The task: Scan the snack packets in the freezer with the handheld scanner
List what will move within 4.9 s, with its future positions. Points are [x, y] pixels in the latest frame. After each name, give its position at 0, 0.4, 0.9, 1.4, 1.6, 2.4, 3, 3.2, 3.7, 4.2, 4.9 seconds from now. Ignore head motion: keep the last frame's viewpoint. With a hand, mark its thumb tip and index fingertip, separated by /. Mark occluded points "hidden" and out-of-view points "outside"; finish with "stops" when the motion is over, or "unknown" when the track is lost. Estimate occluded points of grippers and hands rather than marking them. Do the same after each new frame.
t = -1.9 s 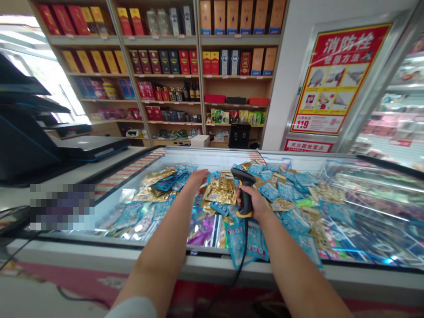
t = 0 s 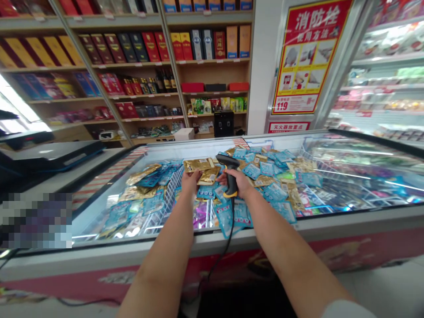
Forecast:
gold foil snack packet: [198, 166] [198, 164] [198, 164] [198, 164] [192, 163] [145, 184] [131, 203] stops
gold foil snack packet: hidden hidden hidden hidden hidden hidden hidden [207, 176] [208, 172] [204, 167] [196, 160]
left hand: [199, 169]/[194, 167] [198, 169]/[191, 167] [198, 170]/[191, 166] [198, 168]/[191, 167] [194, 169]/[188, 168] [152, 186]/[156, 180] [143, 187]/[145, 182] [155, 178]/[160, 176] [212, 184]/[205, 170] [199, 173]/[197, 172] [193, 169]/[194, 167]

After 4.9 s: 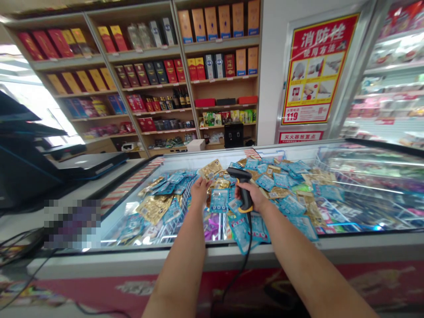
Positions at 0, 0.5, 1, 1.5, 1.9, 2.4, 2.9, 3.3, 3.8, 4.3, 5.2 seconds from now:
gold foil snack packet: [211, 170] [213, 171] [210, 169] [169, 179] hidden hidden hidden hidden hidden hidden hidden
left hand: [208, 179]/[209, 176] [208, 180]/[210, 175] [206, 179]/[207, 176] [177, 182]/[175, 179] [216, 183]/[210, 177] [218, 186]/[212, 179] [213, 183]/[205, 173] [213, 182]/[210, 179] stops

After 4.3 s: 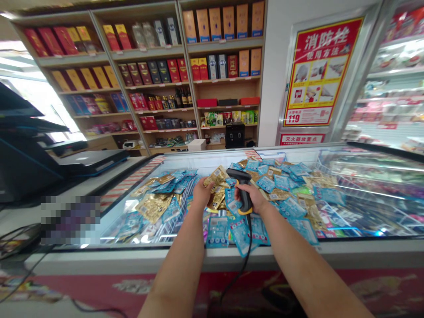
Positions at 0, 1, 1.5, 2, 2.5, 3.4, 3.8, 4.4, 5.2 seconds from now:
gold foil snack packet: [215, 178] hidden hidden [149, 201] [149, 201] hidden hidden hidden hidden
gold foil snack packet: hidden hidden hidden hidden [216, 198] [213, 178] [216, 176] [215, 176] [208, 171]

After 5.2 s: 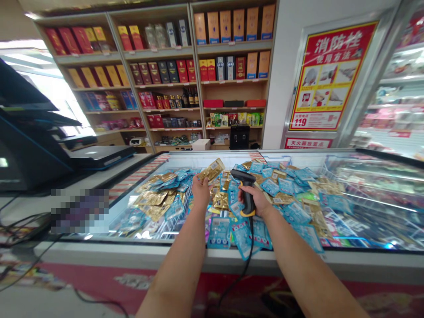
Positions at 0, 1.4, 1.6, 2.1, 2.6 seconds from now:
gold foil snack packet: [212, 170] [152, 196] [151, 197] hidden hidden
left hand: [206, 178]/[202, 175] [163, 192]/[164, 184] [163, 194]/[163, 186] [216, 180]/[214, 179] [222, 189]/[221, 194]

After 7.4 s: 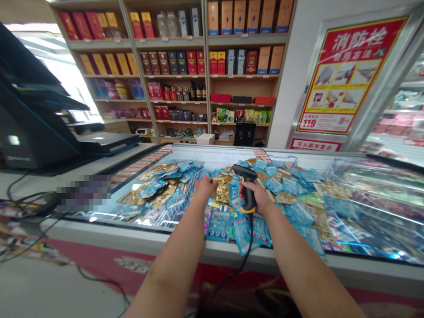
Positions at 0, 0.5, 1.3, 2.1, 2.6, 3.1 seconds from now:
gold foil snack packet: [219, 185] [209, 177] hidden [219, 172] [219, 171] [185, 162]
left hand: [217, 182]/[213, 185] [203, 176]/[202, 175] unknown

